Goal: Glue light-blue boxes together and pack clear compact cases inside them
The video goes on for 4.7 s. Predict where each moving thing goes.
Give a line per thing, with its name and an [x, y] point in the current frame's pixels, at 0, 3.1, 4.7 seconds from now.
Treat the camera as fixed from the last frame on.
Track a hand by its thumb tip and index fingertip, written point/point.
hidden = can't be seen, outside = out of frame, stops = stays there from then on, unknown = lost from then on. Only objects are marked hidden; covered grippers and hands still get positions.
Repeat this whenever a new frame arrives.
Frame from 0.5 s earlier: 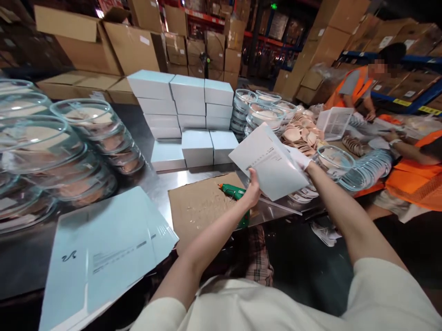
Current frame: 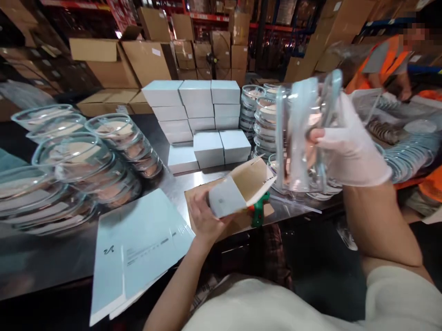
light-blue carton: [238, 188] [213, 216] [228, 240]
green hot glue gun: [260, 208] [260, 208] [240, 227]
left hand: [240, 210]/[210, 189] [199, 238]/[193, 221] [222, 228]/[218, 223]

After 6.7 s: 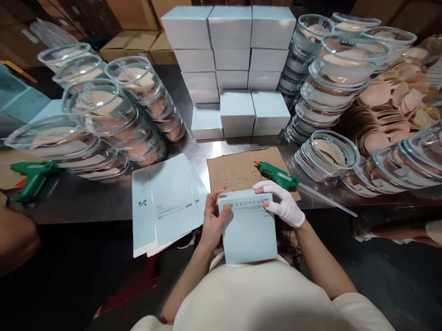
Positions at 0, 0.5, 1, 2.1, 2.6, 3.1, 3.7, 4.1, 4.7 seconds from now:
light-blue carton: [248, 226] [194, 114] [204, 111] stops
light-blue carton: [168, 200] [168, 200] [168, 200] [170, 201] [237, 234] [237, 239] [238, 220] [253, 219] [243, 225]
left hand: [228, 208]/[222, 194] [179, 123]/[179, 123] [191, 110]/[191, 117] [146, 210]/[131, 214] [208, 231]/[209, 223] [215, 230]/[219, 221] [223, 245]/[219, 223] [240, 250]/[230, 220] [227, 229]/[222, 218]
right hand: [261, 203]/[257, 193] [288, 187]/[274, 189] [300, 208]/[291, 209] [267, 210]/[264, 208] [263, 205]/[258, 196] [257, 225]/[254, 229] unknown

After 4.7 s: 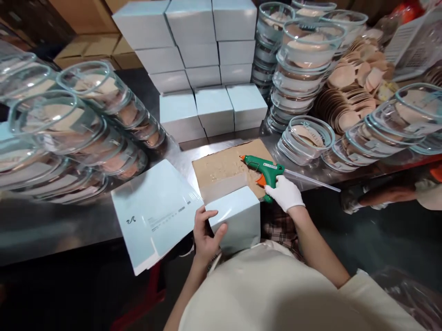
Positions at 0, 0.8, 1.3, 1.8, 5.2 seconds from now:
light-blue carton: [233, 217] [245, 220] [239, 213] [239, 214] [224, 180]
green hot glue gun: [265, 170] [265, 212] [285, 190] [264, 170] [263, 171]
bunch of clear compact cases: [307, 140] [307, 140] [307, 140] [307, 140] [224, 189]
left hand: [222, 224]/[215, 215] [238, 209]/[230, 202] [227, 212]/[220, 205] [225, 213]/[219, 205] [217, 219]/[187, 196]
right hand: [267, 185]/[274, 183] [257, 224]/[260, 219] [274, 202]/[279, 205] [271, 174]/[275, 175] [279, 177]/[277, 157]

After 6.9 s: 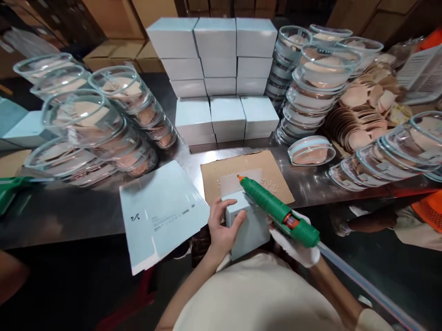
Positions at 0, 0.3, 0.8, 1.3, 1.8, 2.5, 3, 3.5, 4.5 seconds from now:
light-blue carton: [247, 223] [248, 227] [245, 220] [252, 228] [248, 230] [265, 111] [259, 98] [262, 97] [262, 97]
light-blue carton: [162, 212] [162, 212] [162, 212] [162, 212] [162, 212] [162, 212] [168, 207] [211, 216] [243, 243]
green hot glue gun: [279, 212] [266, 212] [278, 179] [273, 177] stops
left hand: [241, 210]/[236, 203] [242, 213]/[235, 206] [232, 211]/[226, 205] [232, 212]/[219, 199] [229, 211]/[229, 209] [197, 201]/[177, 181] [145, 209]/[126, 216] [186, 212]/[176, 205] [230, 269]/[228, 227]
right hand: [269, 225]/[274, 219] [261, 223]/[266, 222] [278, 184]/[272, 194] [271, 191]/[256, 189] [263, 212]/[251, 203] [273, 139]/[280, 121] [265, 119]/[265, 100] [234, 189]/[224, 178] [271, 235]/[257, 245]

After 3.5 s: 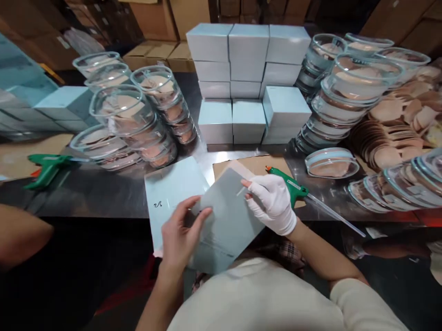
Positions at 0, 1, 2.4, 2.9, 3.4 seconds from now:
light-blue carton: [224, 219] [250, 251] [245, 229] [256, 230] [252, 225]
green hot glue gun: [289, 185] [289, 185] [296, 190] [299, 200] [302, 213]
left hand: [202, 211]/[192, 203] [235, 275]/[237, 231] [234, 225]/[227, 214] [253, 219]/[245, 206] [247, 222]/[238, 211]
right hand: [251, 195]/[243, 183] [283, 249]/[265, 255] [297, 204]/[298, 207] unknown

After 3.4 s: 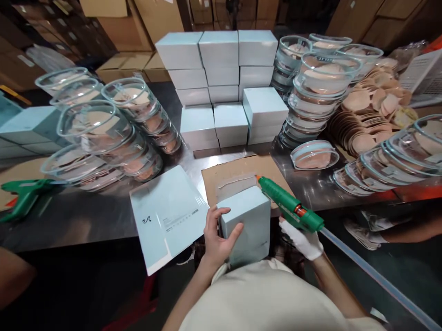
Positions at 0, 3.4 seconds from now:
light-blue carton: [245, 224] [244, 203]
green hot glue gun: [290, 205] [280, 181]
bunch of clear compact cases: [314, 155] [247, 208]
left hand: [239, 222]/[229, 212] [222, 239]/[224, 213]
right hand: [276, 221]/[280, 224] [272, 227]/[260, 195]

